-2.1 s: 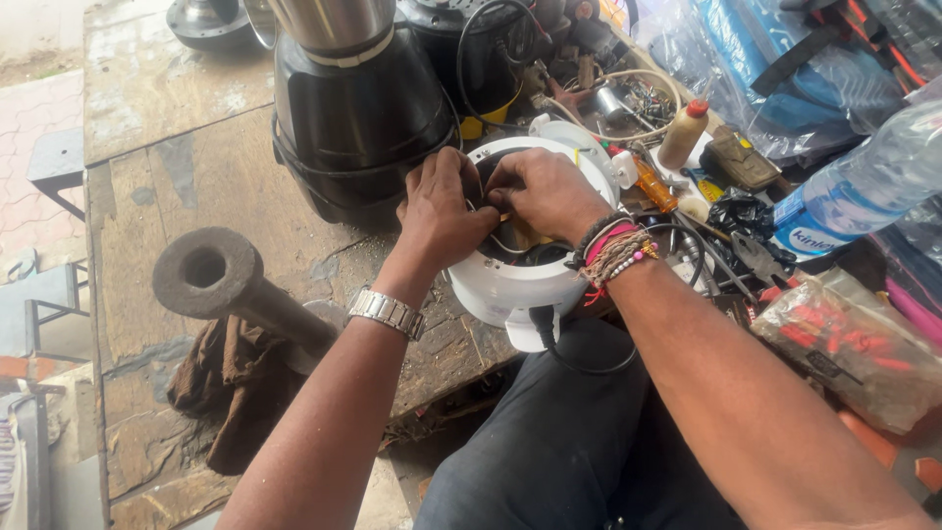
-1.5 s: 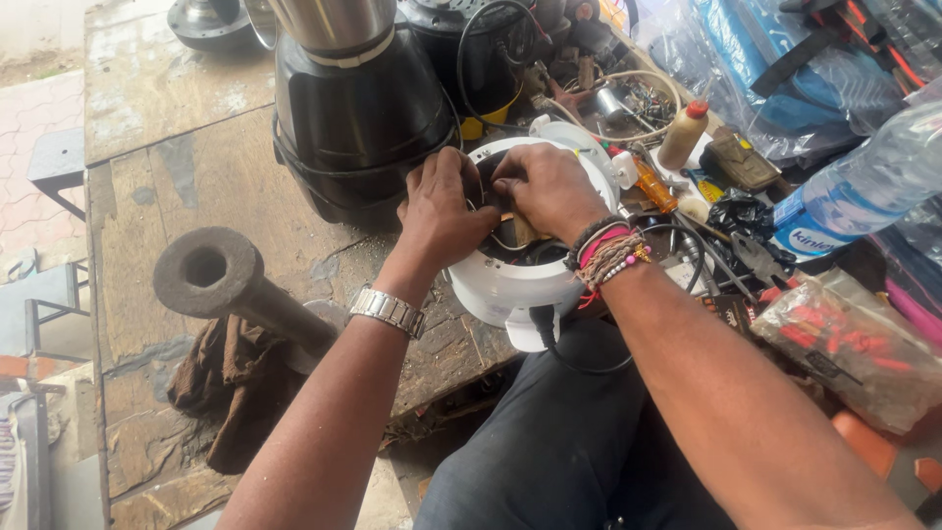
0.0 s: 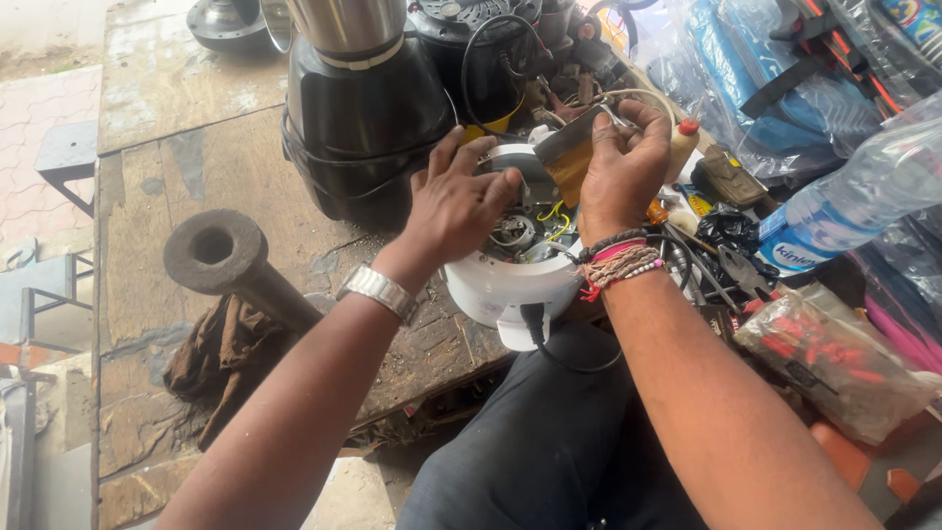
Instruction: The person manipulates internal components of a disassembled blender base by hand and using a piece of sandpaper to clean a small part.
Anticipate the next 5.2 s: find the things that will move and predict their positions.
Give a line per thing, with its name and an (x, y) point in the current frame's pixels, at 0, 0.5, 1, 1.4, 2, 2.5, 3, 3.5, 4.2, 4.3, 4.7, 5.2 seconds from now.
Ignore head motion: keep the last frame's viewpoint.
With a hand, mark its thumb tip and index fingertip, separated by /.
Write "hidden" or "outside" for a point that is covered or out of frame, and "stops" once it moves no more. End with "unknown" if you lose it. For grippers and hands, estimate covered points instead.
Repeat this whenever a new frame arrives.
piece of sandpaper, dark grey with tan backing: (568, 156) (568, 157) (568, 162) (575, 161) (580, 158) (578, 162) (577, 161) (575, 163) (550, 130) (526, 132) (486, 125) (508, 155)
left hand: (519, 177)/(513, 194) (512, 167)/(511, 213) (507, 162)/(513, 163) (498, 146)/(502, 143) (505, 152)/(516, 208) (511, 155)/(514, 218) (511, 156)/(515, 217) (512, 158)/(515, 216) (492, 137)/(493, 154) (466, 128)/(468, 144) (456, 143)/(454, 137) (486, 167)/(455, 137)
right hand: (601, 117)/(621, 107) (601, 118)/(620, 109) (600, 119)/(624, 111) (604, 120)/(629, 110) (613, 119)/(640, 110) (607, 120)/(636, 110) (609, 119)/(637, 112) (606, 119)/(633, 111) (577, 121)/(611, 87) (548, 129)/(561, 111) (531, 150)/(507, 135) (525, 149)/(536, 141)

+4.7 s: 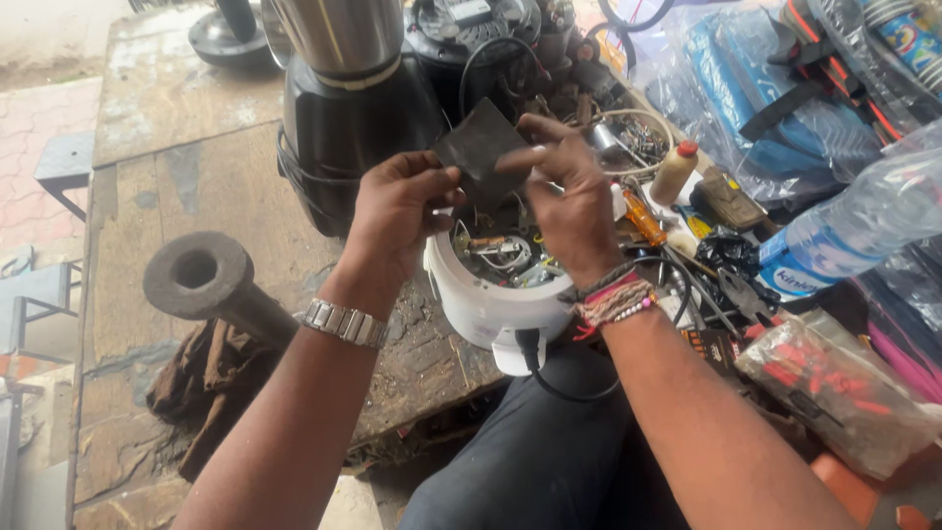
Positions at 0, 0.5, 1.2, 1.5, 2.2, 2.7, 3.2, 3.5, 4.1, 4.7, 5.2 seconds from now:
piece of sandpaper, dark grey with tan backing: (483, 152) (504, 181) (506, 208) (515, 211) (536, 246) (538, 248) (533, 253) (532, 254) (523, 254) (521, 260) (515, 251)
left hand: (452, 170)/(451, 163) (483, 193)/(452, 163) (478, 179)/(481, 164) (489, 181)/(494, 168) (492, 211)/(487, 225) (495, 205)/(480, 230) (497, 203)/(480, 223) (496, 202)/(481, 220) (494, 202)/(483, 215) (489, 201)/(487, 207) (472, 224)/(477, 218)
right hand: (528, 177)/(504, 163) (522, 177)/(532, 168) (487, 198)/(521, 138) (498, 193)/(505, 173) (513, 233)/(514, 210) (518, 232)/(526, 209) (517, 237)/(520, 220) (515, 237)/(519, 221) (507, 236)/(511, 220) (503, 243)/(505, 224) (505, 229)/(505, 218)

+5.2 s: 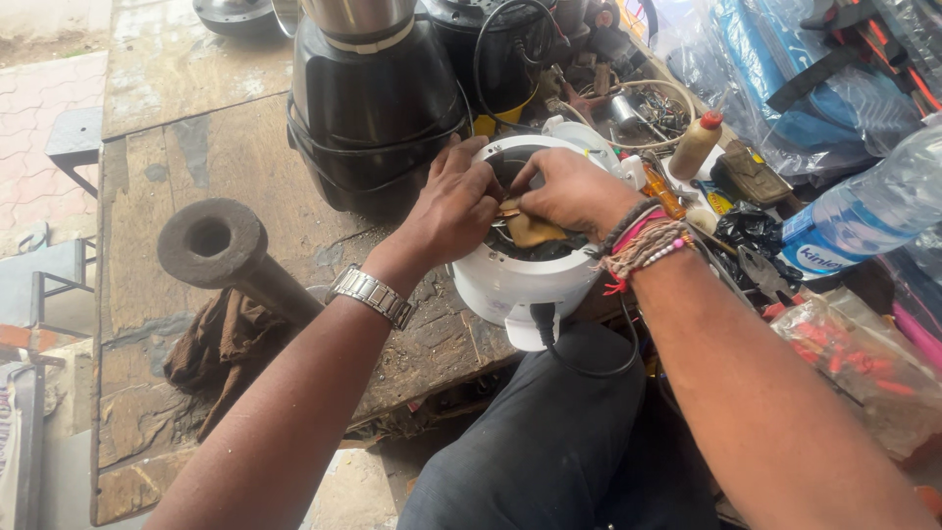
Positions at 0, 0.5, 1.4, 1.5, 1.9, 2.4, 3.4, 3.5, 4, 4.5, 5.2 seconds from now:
piece of sandpaper, dark grey with tan backing: (530, 228) (528, 232) (530, 224) (532, 229) (529, 224) (527, 221) (522, 218) (522, 218) (519, 223) (519, 223) (545, 164)
left hand: (485, 200)/(491, 193) (493, 220)/(493, 200) (506, 228)/(498, 205) (505, 232)/(500, 206) (511, 232)/(494, 208) (514, 234)/(494, 204) (485, 224)/(492, 202) stops
right hand: (520, 205)/(520, 194) (522, 207)/(518, 182) (525, 197)/(528, 173) (522, 201)/(521, 174) (523, 200)/(527, 168) (527, 199)/(533, 167) (527, 194)/(528, 161) (528, 199)/(530, 170) (527, 202)/(530, 172) (524, 197)/(527, 171) (537, 161)/(539, 150)

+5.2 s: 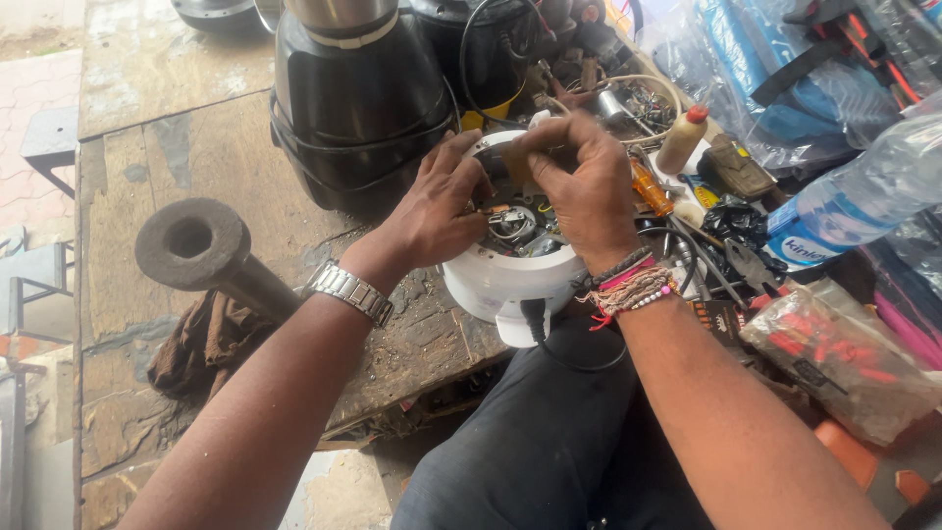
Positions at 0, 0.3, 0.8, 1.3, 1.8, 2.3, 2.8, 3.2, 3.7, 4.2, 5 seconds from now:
piece of sandpaper, dark grey with tan backing: (533, 159) (530, 133) (544, 129) (544, 128) (552, 108) (528, 164) (515, 170) (515, 171) (504, 180) stops
left hand: (480, 221)/(482, 191) (479, 225)/(473, 207) (479, 225)/(473, 206) (478, 236)/(502, 206) (479, 236)/(500, 206) (485, 233)/(477, 206) (483, 231)/(473, 202) (482, 230)/(473, 201) (477, 230)/(474, 198) (476, 210)/(472, 174) (485, 206)/(459, 140)
right hand: (524, 155)/(526, 144) (534, 160)/(530, 154) (545, 157)/(542, 149) (544, 156)/(541, 150) (542, 165)/(536, 127) (535, 189)/(532, 160) (532, 191)/(532, 162) (539, 190)/(541, 160) (519, 202)/(509, 190) (509, 193)/(507, 185) (510, 184)/(529, 178)

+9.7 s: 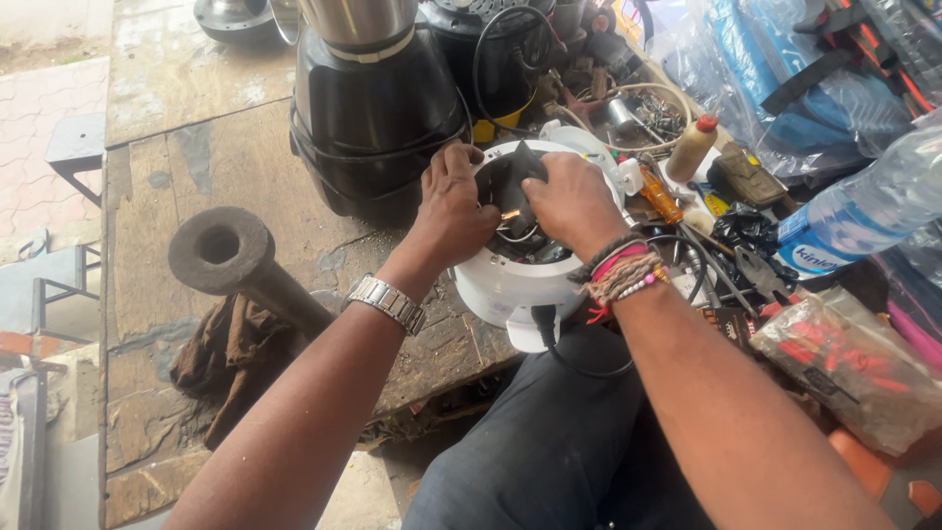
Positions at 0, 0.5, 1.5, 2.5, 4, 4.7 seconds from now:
piece of sandpaper, dark grey with tan backing: (518, 177) (516, 176) (511, 185) (525, 168) (546, 200) (569, 189)
left hand: (489, 210)/(474, 150) (486, 207)/(474, 153) (489, 209)/(477, 152) (488, 208)/(477, 152) (488, 202)/(479, 152) (516, 191)/(507, 195)
right hand: (527, 179)/(540, 176) (527, 181)/(541, 180) (521, 199)/(538, 199) (534, 170)/(552, 170) (554, 202)/(567, 160) (577, 193)/(593, 153)

